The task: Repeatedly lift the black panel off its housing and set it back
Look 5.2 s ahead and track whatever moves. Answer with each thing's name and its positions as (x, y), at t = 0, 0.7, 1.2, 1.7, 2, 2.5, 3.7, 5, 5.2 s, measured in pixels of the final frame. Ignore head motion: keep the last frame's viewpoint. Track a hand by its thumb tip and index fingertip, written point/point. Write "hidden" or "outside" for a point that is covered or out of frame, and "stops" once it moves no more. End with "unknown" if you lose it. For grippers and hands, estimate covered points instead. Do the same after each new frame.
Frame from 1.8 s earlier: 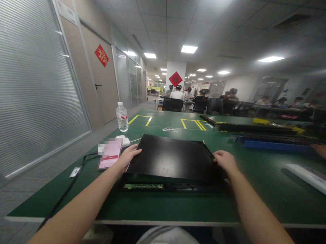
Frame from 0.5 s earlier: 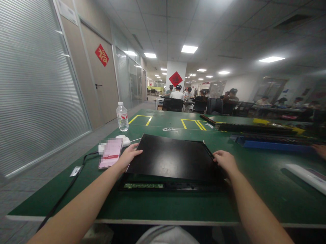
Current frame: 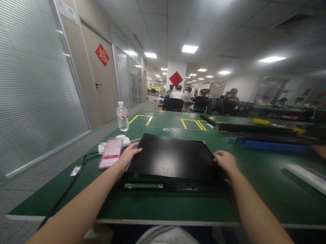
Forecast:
left hand: (144, 149)/(143, 143) (144, 150)/(144, 146) (144, 155)/(144, 152) (142, 157)/(141, 154) (142, 158)/(141, 154) (142, 158)/(141, 154) (153, 183)/(161, 169) (158, 185)/(163, 171) (158, 185)/(164, 172)

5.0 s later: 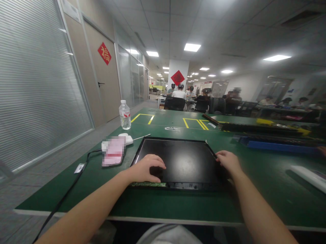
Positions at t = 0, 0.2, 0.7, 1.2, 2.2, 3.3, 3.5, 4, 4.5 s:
left hand: (161, 183)/(166, 170) (161, 183)/(166, 171) (142, 154)/(143, 149) (138, 179)/(151, 157) (131, 176)/(148, 167) (132, 178)/(147, 169) (133, 177)/(146, 167) (134, 177)/(145, 165) (133, 176)/(144, 166)

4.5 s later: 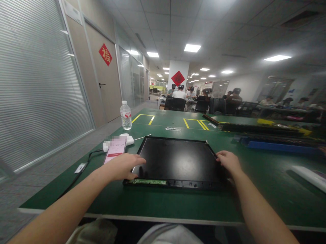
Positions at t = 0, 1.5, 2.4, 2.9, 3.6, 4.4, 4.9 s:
left hand: (134, 175)/(144, 165) (141, 153)/(143, 153) (136, 156)/(143, 155) (141, 153)/(144, 152) (140, 153)/(146, 144) (149, 153)/(148, 146) (148, 150)/(148, 141)

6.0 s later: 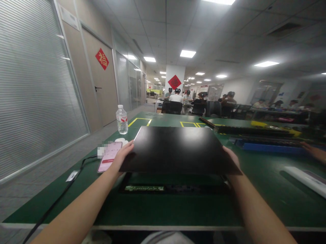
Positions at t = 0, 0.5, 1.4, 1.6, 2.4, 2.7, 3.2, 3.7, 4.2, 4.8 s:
flat black panel: (178, 148) (191, 148) (226, 151) (225, 150) (222, 148) (221, 147) (222, 147) (222, 147) (222, 147) (217, 142)
left hand: (136, 145)/(138, 140) (142, 149)/(144, 149) (144, 165)/(145, 159) (144, 166)/(145, 160) (144, 166)/(146, 160) (144, 166)/(146, 160) (141, 163)/(145, 160) (135, 165)/(145, 158) (140, 164)/(146, 159) (143, 160)/(146, 156)
right hand: (220, 148)/(215, 147) (229, 149)/(225, 150) (243, 155)/(248, 154) (242, 155)/(247, 155) (233, 158)/(236, 157) (230, 156)/(231, 154) (230, 155)/(231, 154) (230, 156)/(231, 154) (228, 155)/(230, 152) (229, 151)/(230, 148)

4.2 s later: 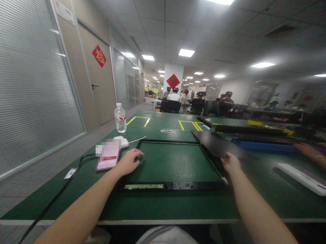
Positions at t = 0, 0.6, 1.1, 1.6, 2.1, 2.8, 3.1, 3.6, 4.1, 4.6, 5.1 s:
flat black panel: (219, 145) (215, 140) (192, 143) (184, 147) (175, 148) (169, 147) (168, 148) (170, 148) (170, 151) stops
left hand: (138, 161)/(145, 157) (142, 158)/(145, 154) (140, 145)/(141, 144) (140, 147)/(144, 146) (138, 148)/(139, 143) (136, 147)/(137, 140) (137, 148)/(138, 141) (138, 149)/(140, 142) stops
right hand: (225, 153)/(227, 150) (226, 149)/(227, 146) (226, 149)/(226, 147) (222, 150)/(222, 148) (212, 153)/(207, 151) (212, 152)/(210, 149) (214, 152)/(211, 148) (215, 151)/(212, 150) stops

